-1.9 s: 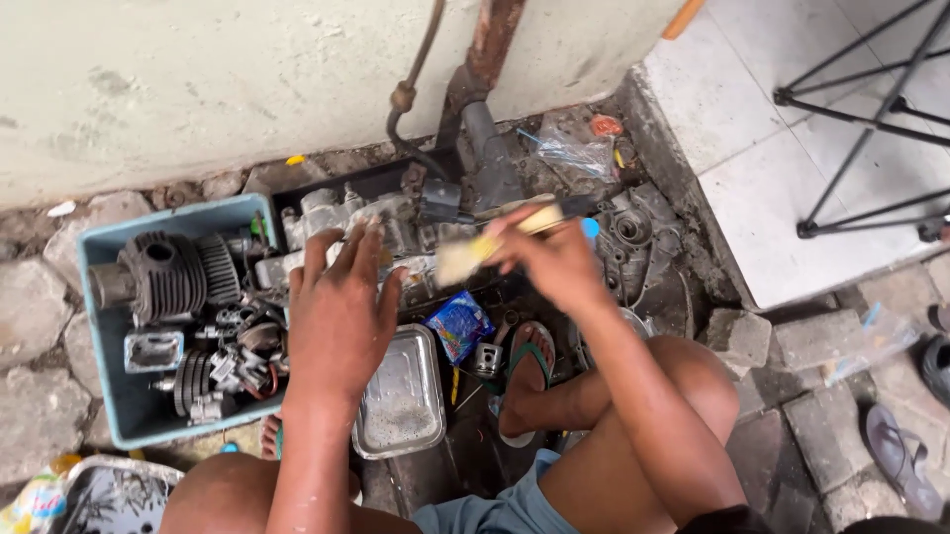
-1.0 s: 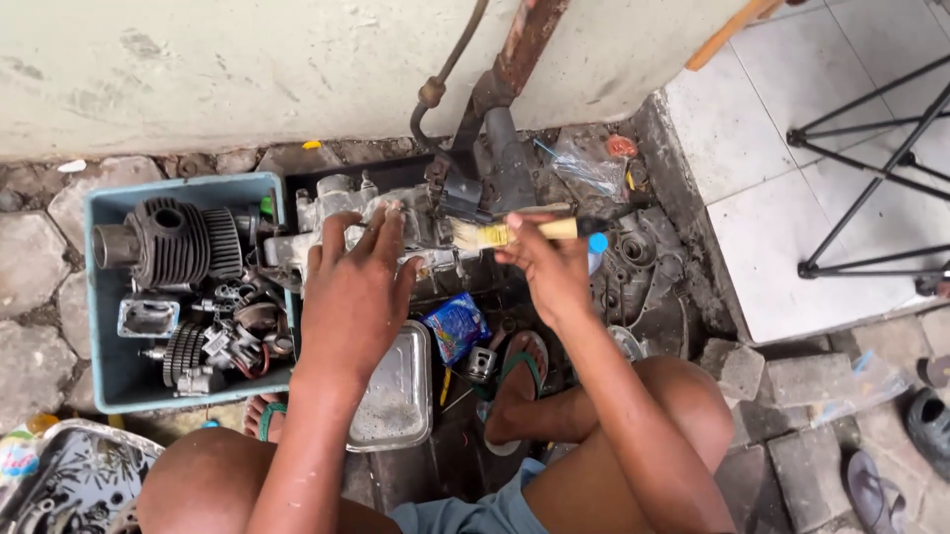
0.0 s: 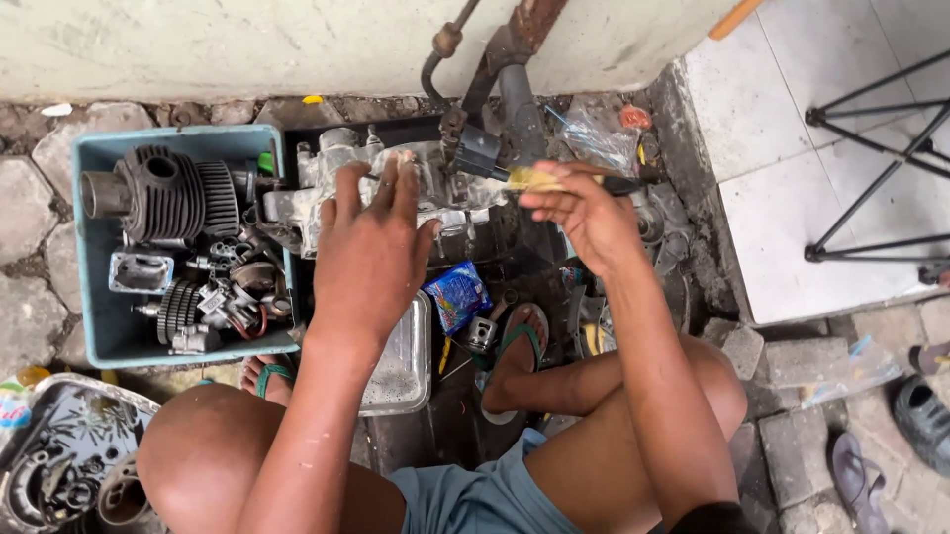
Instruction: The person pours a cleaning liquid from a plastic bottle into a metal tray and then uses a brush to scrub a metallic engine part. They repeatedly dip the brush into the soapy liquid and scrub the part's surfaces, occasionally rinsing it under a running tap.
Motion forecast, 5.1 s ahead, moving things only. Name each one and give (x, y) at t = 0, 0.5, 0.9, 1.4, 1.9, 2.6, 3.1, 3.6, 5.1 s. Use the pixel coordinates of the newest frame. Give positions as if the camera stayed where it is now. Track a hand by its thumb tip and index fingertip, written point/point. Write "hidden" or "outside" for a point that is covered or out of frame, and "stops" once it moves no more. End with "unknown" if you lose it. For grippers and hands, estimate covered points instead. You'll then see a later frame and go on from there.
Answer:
paintbrush with yellow and black handle: (564, 182) (575, 180) (558, 209) (546, 229) (486, 306) (457, 323) (554, 230) (575, 224) (536, 231)
left hand: (433, 226)/(408, 169) (435, 231)/(407, 174) (443, 241)/(405, 174) (416, 230)/(408, 192) (420, 238)/(436, 181) (408, 230)/(421, 158) (424, 185)/(419, 163) (408, 176)/(418, 143) (410, 177)/(421, 142)
right hand: (571, 172)/(560, 166) (586, 171)/(577, 174) (562, 197)/(555, 197) (536, 237)/(529, 221) (498, 312)/(488, 302) (455, 323)/(450, 320) (546, 237)/(546, 223) (561, 242)/(558, 232) (538, 229)/(541, 215)

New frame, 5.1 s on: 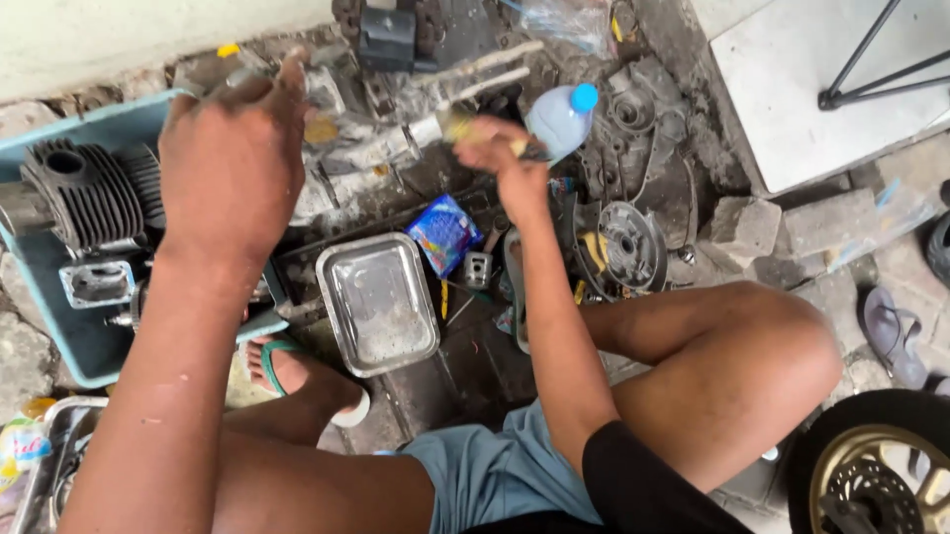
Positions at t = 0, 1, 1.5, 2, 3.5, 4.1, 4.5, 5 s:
paintbrush with yellow and black handle: (493, 139) (408, 319) outside (454, 10) outside outside outside outside
left hand: (293, 106)/(291, 54) (292, 103)/(287, 46) (311, 130)/(294, 55) (313, 135)/(323, 34) (315, 154)/(322, 55) (304, 180)/(310, 98) (279, 210)/(303, 129) (281, 221)/(292, 136)
right hand: (495, 135)/(494, 118) (405, 317)/(404, 316) outside (449, 15)/(446, 17) outside outside outside outside

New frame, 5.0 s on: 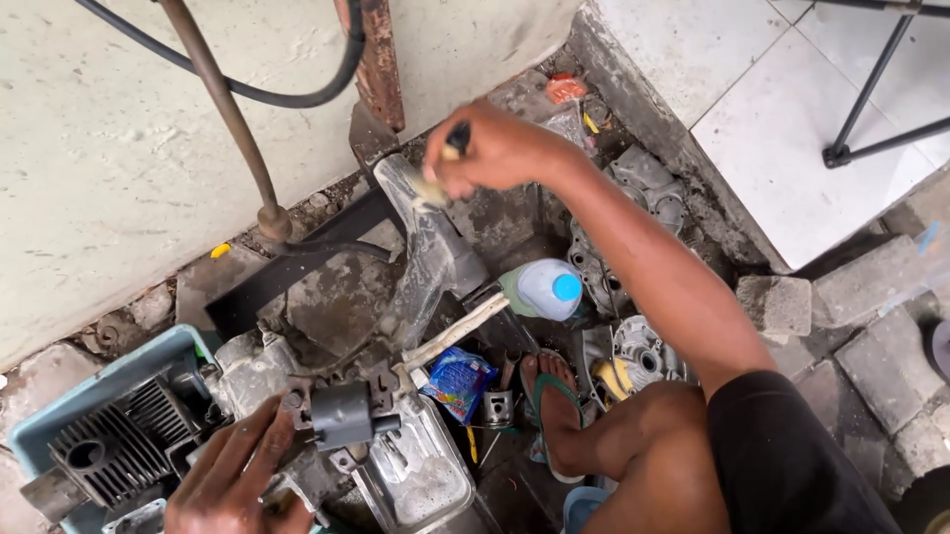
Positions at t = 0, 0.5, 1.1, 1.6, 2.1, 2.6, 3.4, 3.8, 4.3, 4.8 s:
paintbrush with yellow and black handle: (445, 160) (440, 159) (434, 193) (474, 220) (487, 197) (452, 158) (427, 153) (405, 187) (372, 198) (373, 229)
left hand: (297, 494)/(291, 409) (281, 488)/(276, 403) (273, 474)/(275, 391) (266, 475)/(266, 388) (270, 478)/(261, 392) (276, 477)/(260, 397) (280, 478)/(287, 397) (281, 462)/(283, 382) (283, 446)/(288, 378) (301, 454)/(292, 374)
right hand: (436, 177)/(439, 178) (424, 154)/(429, 160) (436, 204)/(434, 208) (466, 197)/(466, 207) (479, 211)/(475, 216) (438, 151)/(438, 154) (417, 153)/(425, 167) (393, 184)/(394, 190) (363, 209)/(384, 204) (364, 237)/(377, 234)

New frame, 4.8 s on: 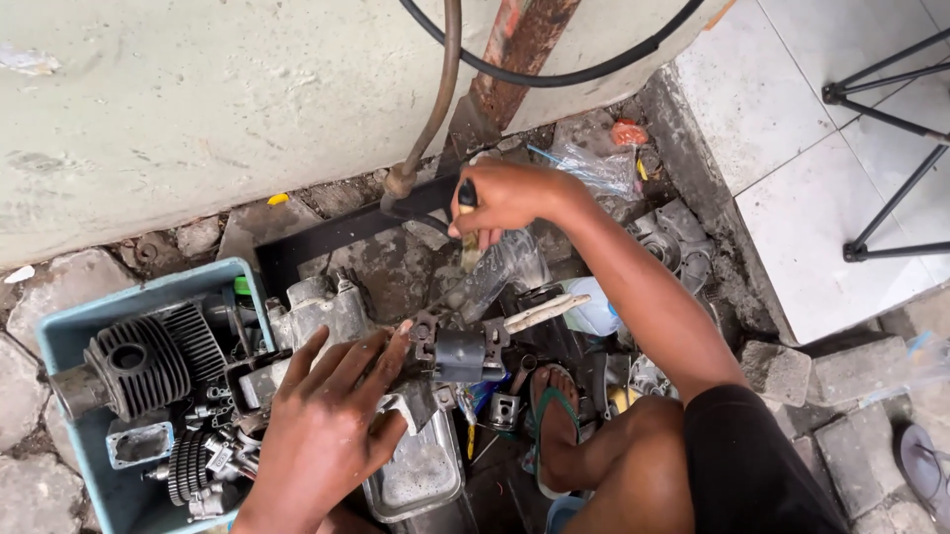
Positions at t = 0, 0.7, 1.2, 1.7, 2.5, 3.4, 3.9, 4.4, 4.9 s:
paintbrush with yellow and black handle: (469, 223) (494, 187) (657, 501) (438, 434) (562, 352) (533, 329) (521, 338) (526, 301) (525, 302)
left hand: (387, 409)/(399, 334) (396, 400)/(406, 329) (390, 379)/(359, 319) (364, 447)/(355, 381) (410, 396)/(373, 344) (394, 367)/(377, 318) (387, 382)/(350, 342) (374, 385)/(352, 334) (370, 401)/(355, 342)
right hand: (460, 228)/(470, 228) (494, 202)/(508, 191) outside/(619, 497) (434, 433)/(434, 428) (559, 354)/(560, 340) (550, 330)/(530, 312) (548, 338)/(527, 324) (547, 301)/(526, 288) (547, 299)/(528, 293)

